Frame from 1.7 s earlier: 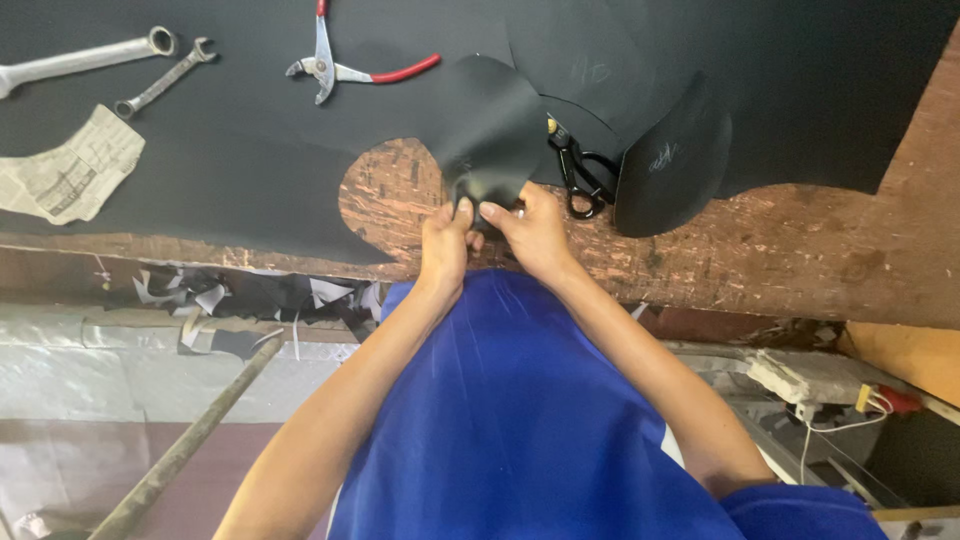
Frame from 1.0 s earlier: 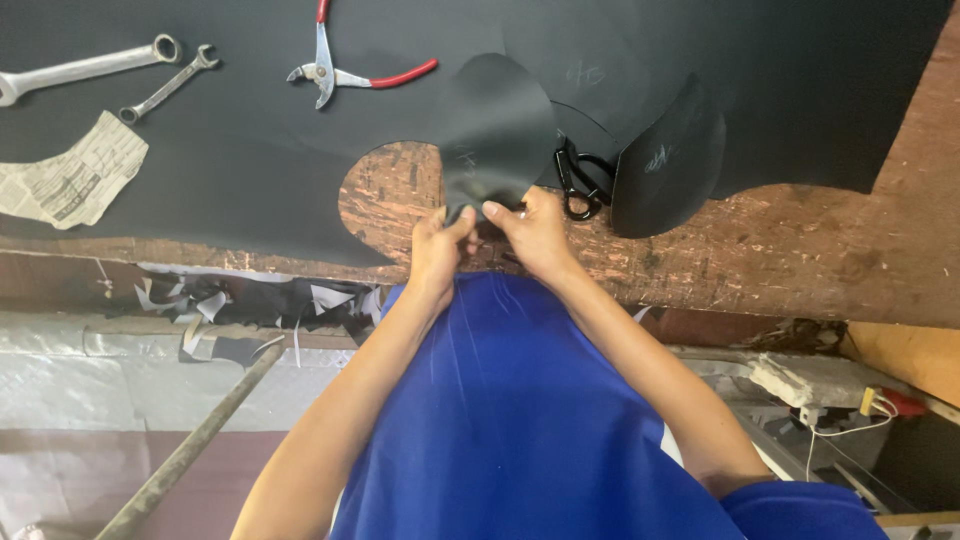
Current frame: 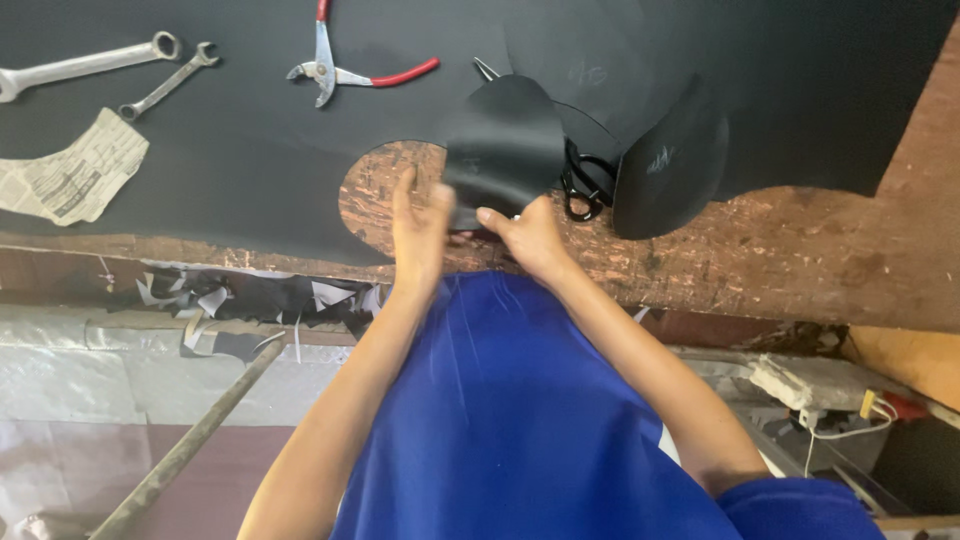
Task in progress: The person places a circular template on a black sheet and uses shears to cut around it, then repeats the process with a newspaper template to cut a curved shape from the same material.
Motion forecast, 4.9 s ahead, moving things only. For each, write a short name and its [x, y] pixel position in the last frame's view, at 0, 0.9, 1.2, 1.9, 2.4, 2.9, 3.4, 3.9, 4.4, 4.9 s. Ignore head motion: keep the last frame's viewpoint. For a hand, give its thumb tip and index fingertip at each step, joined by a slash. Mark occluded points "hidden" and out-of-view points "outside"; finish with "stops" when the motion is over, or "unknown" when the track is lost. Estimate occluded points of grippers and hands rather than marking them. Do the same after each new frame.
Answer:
rounded black leather piece with pale grey backing: [502, 150] [477, 154] [490, 156] [490, 161] [474, 184] [682, 237] [676, 167] [663, 180] [673, 174] [653, 159]
rounded black leather piece with pale grey backing: [669, 164] [669, 164] [669, 164] [669, 164] [669, 164] [669, 164] [669, 164] [669, 164] [669, 164] [588, 148]
white chalk stick: [518, 219] hidden hidden hidden hidden hidden [731, 156] [730, 160] [729, 164] [727, 171]
left hand: [447, 199]/[414, 176] [461, 220]/[422, 176] [454, 219]/[406, 168] [466, 234]/[409, 169] [413, 212]/[389, 180] [427, 213]/[423, 183] [429, 211]/[427, 178] [429, 202]/[427, 174] [430, 204]/[427, 175] [606, 206]/[603, 101]
right hand: [479, 214]/[482, 195] [477, 223]/[477, 195] [474, 225]/[468, 200] [480, 230]/[475, 210] [484, 237]/[478, 231] [719, 255]/[764, 166] [724, 127]/[714, 108] [714, 144]/[715, 151] [706, 135]/[736, 131] [674, 152]/[690, 146]

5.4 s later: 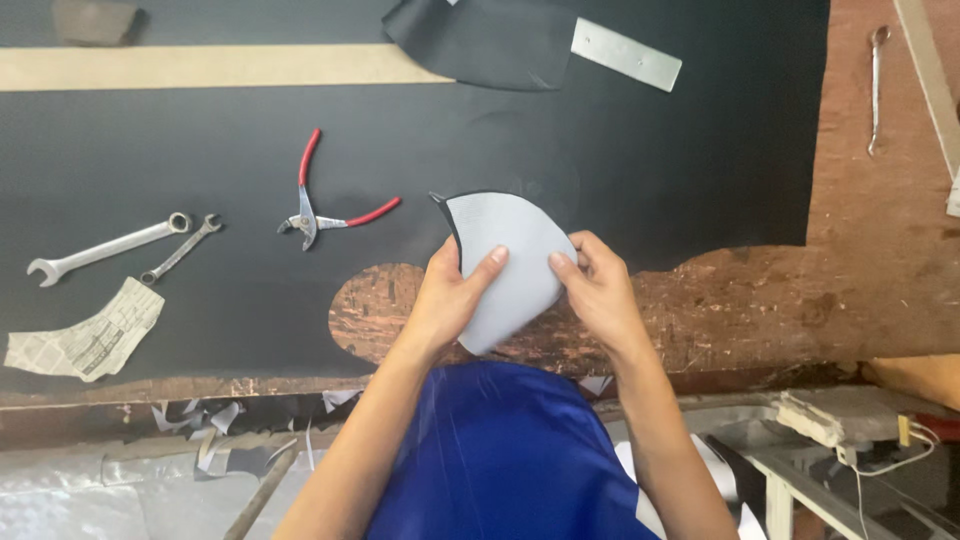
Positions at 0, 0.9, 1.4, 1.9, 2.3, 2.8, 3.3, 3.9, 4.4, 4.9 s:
rounded black leather piece with pale grey backing: [510, 266] [567, 226] [466, 268] [240, 343] [241, 330] [227, 333] [223, 330] [225, 331] stops
left hand: [498, 253]/[496, 232] [246, 161]/[216, 150] [192, 408]/[174, 403] [204, 374]/[175, 356] [202, 371]/[171, 349] [167, 378]/[142, 358] [176, 378]/[157, 358] [174, 377]/[162, 359] [182, 368]/[186, 365] [178, 386]/[161, 364]
right hand: [551, 254]/[548, 255] [561, 195]/[579, 176] [459, 247]/[442, 197] [266, 315]/[246, 287] [309, 309]/[300, 282] [292, 306]/[281, 279] [294, 301]/[282, 280] [294, 311]/[278, 286] [306, 315]/[299, 283] [287, 281]/[280, 251]

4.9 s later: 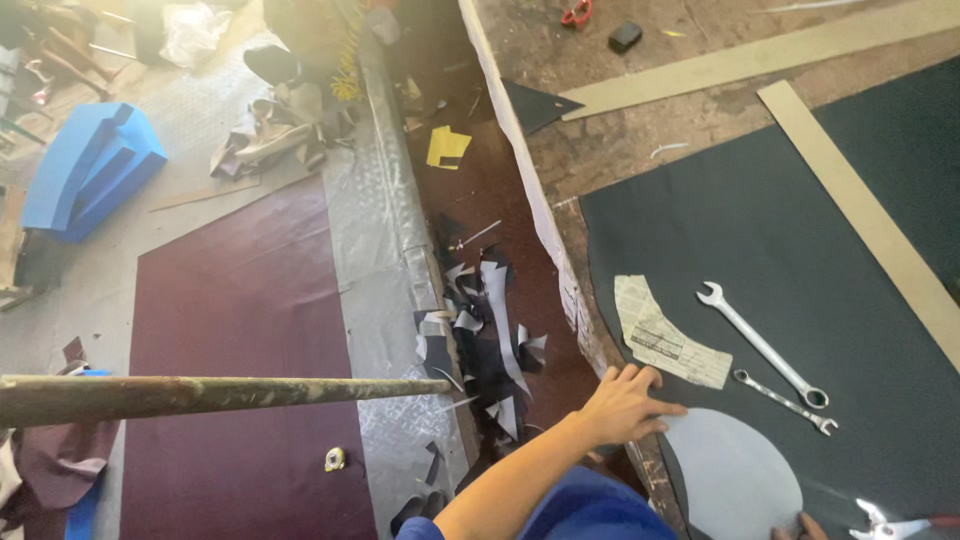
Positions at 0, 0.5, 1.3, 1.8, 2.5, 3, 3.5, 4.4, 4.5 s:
small steel combination wrench: [785, 402] [785, 402] [785, 402] [785, 402] [785, 402] [772, 399] [712, 456] [728, 474] [728, 474]
left hand: [663, 431]/[682, 414] [665, 433]/[684, 414] [681, 500]/[678, 444] [692, 491]/[669, 422] [695, 496]/[667, 420] [696, 499]/[666, 423] [696, 502]/[661, 421] [627, 469]/[636, 450] [649, 468]/[664, 452]
right hand: [776, 490]/[801, 475] [775, 497]/[800, 478] outside/[804, 523] outside/[825, 526] outside/[814, 522] [790, 426]/[804, 420] [722, 483]/[729, 476] outside outside

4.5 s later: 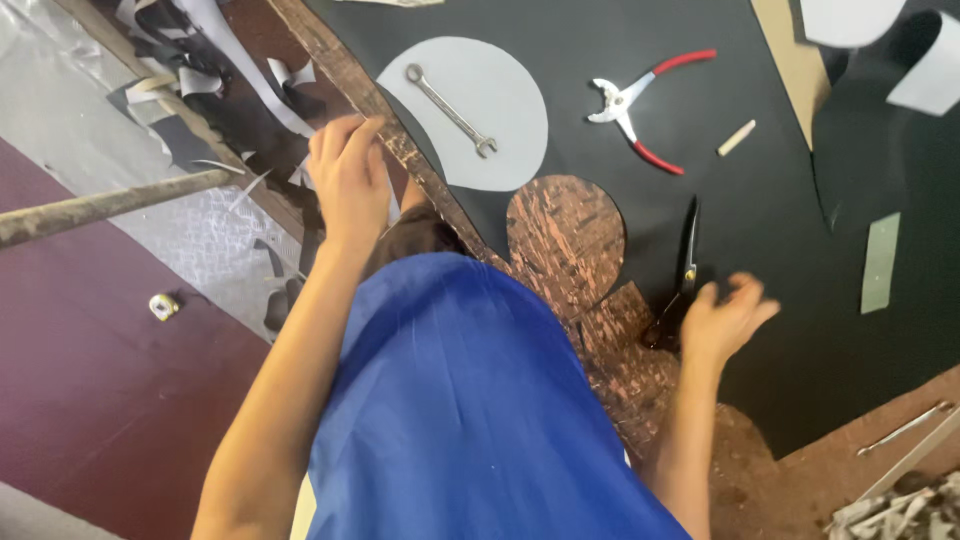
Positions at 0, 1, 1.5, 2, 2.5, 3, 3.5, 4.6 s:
black tailor's shears: [686, 280] [658, 285] [470, 300] [456, 303] [466, 278] [472, 274] [473, 264] [473, 223]
left hand: [375, 156]/[380, 128] [414, 124]/[429, 84] [428, 155]/[466, 99] [429, 156]/[466, 100] [435, 150]/[469, 92] [434, 149]/[469, 90] [427, 120]/[460, 75] [398, 94]/[400, 39]
right hand: [708, 291]/[736, 280] [653, 343]/[643, 332] [480, 375]/[473, 353] [464, 365]/[466, 342] [468, 344]/[474, 320] [479, 339]/[484, 314] [484, 330]/[487, 307] [498, 283]/[492, 267]

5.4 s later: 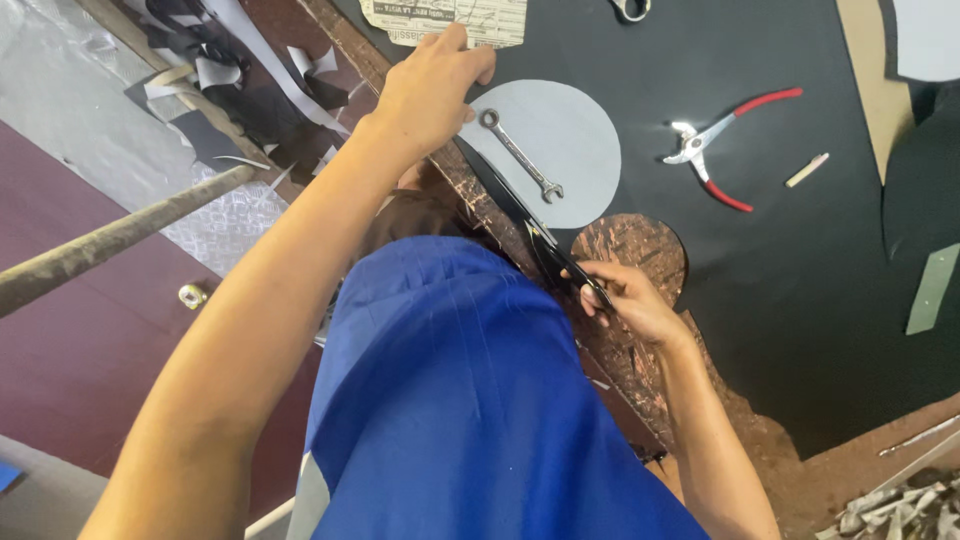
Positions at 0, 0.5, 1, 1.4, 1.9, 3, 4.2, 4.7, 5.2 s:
black tailor's shears: [540, 234] [531, 212] [528, 197] [517, 219] [653, 290] [559, 313] [715, 374] [699, 337] [699, 337]
left hand: [471, 120]/[480, 82] [469, 111]/[482, 79] [468, 116]/[482, 80] [467, 114]/[481, 78] [506, 102]/[531, 81] [564, 128]/[621, 122] [582, 103]/[601, 91] [585, 127]/[622, 111] [581, 99]/[625, 98]
right hand: [582, 289]/[565, 274] [580, 263]/[564, 247] [573, 250]/[558, 234] [573, 273]/[552, 247] [615, 351]/[608, 333] [457, 295]/[462, 283] [577, 250]/[607, 267] [535, 204]/[556, 223] [539, 214]/[559, 228]

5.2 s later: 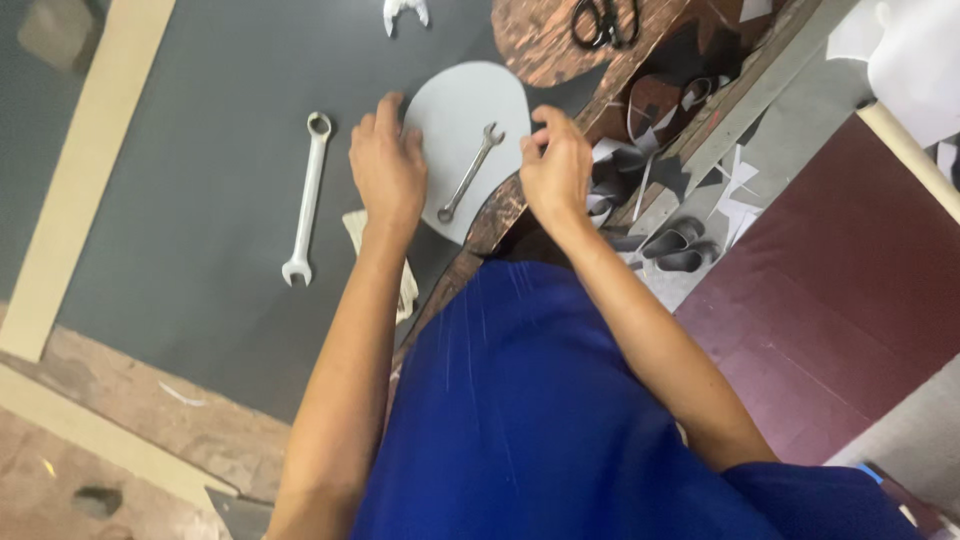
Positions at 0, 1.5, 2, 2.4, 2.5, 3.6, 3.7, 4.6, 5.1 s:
black tailor's shears: [603, 12] hidden hidden hidden hidden [540, 235] [538, 232] [530, 220] [527, 205]
left hand: [412, 138]/[396, 98] [414, 127]/[402, 94] [427, 136]/[428, 99] [521, 167]/[520, 109] [521, 161]/[518, 107] [517, 151]/[516, 105] [517, 152]/[515, 106] [514, 155]/[511, 109] [512, 157]/[511, 112]
right hand: [527, 138]/[538, 111] [533, 151]/[545, 123] [593, 120]/[600, 101] unknown

